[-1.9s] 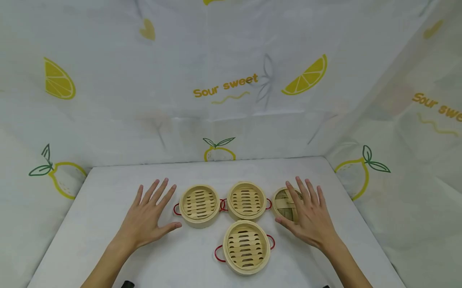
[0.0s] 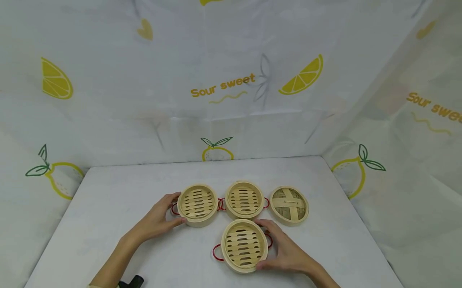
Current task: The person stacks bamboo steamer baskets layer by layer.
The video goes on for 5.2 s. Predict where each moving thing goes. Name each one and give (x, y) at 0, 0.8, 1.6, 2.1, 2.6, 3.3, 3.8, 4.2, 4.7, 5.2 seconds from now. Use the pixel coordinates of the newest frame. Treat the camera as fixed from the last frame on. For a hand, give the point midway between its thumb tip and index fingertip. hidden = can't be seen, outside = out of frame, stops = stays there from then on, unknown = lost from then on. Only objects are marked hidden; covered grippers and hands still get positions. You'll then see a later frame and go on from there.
bamboo steamer basket with red handles: (244, 246) (244, 247) (242, 247) (241, 249) (239, 246) (235, 239) (229, 231) (225, 225) (221, 218) (218, 210)
right hand: (259, 243) (254, 246) (251, 247) (250, 248) (249, 246) (246, 240) (240, 231) (235, 226) (230, 219) (228, 212)

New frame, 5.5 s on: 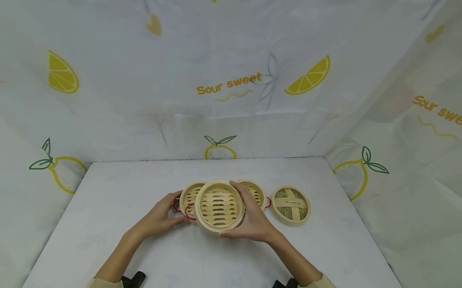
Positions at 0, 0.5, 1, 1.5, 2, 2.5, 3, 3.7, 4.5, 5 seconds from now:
bamboo steamer basket with red handles: (219, 206) (214, 204) (208, 201) (202, 199) (200, 196) stops
right hand: (230, 208) (223, 205) (218, 202) (212, 199) (210, 195) (208, 194) (207, 195) (207, 194) (209, 195) (214, 194)

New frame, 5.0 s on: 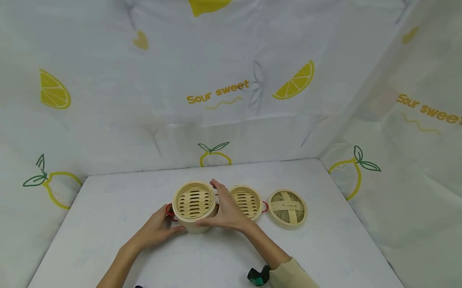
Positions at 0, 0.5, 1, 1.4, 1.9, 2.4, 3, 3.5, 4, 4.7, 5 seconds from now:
bamboo steamer basket with red handles: (244, 205) (244, 205) (244, 205) (244, 205) (244, 205) (243, 205) (243, 204) (244, 202) (248, 201) (250, 197) (251, 194)
right hand: (209, 201) (220, 197) (234, 195) (242, 196) (246, 201) (247, 204) (246, 204) (248, 203) (252, 201) (255, 197) (256, 194)

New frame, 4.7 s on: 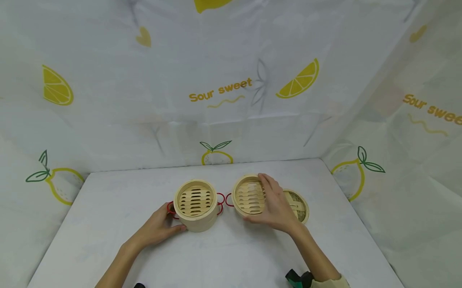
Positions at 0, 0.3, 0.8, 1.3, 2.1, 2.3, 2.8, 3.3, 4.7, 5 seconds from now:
bamboo steamer basket with red handles: (252, 197) (252, 194) (248, 191) (243, 189) (240, 189) (239, 189) (236, 189) (231, 189) (220, 190) (218, 190)
right hand: (257, 197) (257, 194) (253, 191) (248, 189) (245, 189) (244, 189) (242, 190) (237, 190) (227, 191) (225, 191)

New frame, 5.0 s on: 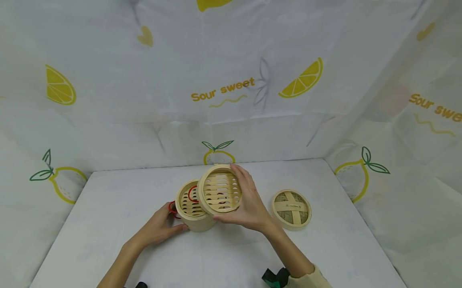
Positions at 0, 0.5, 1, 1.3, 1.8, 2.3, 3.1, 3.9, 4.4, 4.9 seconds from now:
bamboo steamer basket with red handles: (220, 190) (218, 191) (214, 191) (212, 191) (208, 191) (203, 192) (199, 193) (196, 193) stops
right hand: (227, 191) (224, 191) (220, 191) (218, 192) (214, 191) (210, 191) (204, 192) unknown

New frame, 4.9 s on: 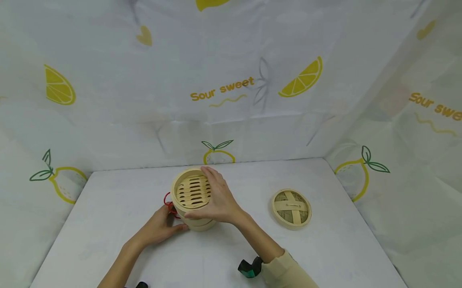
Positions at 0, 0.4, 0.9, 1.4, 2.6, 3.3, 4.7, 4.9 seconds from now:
right hand: (197, 191) (197, 191) (197, 190) (198, 190) (238, 186) (253, 192) (295, 206) (296, 206)

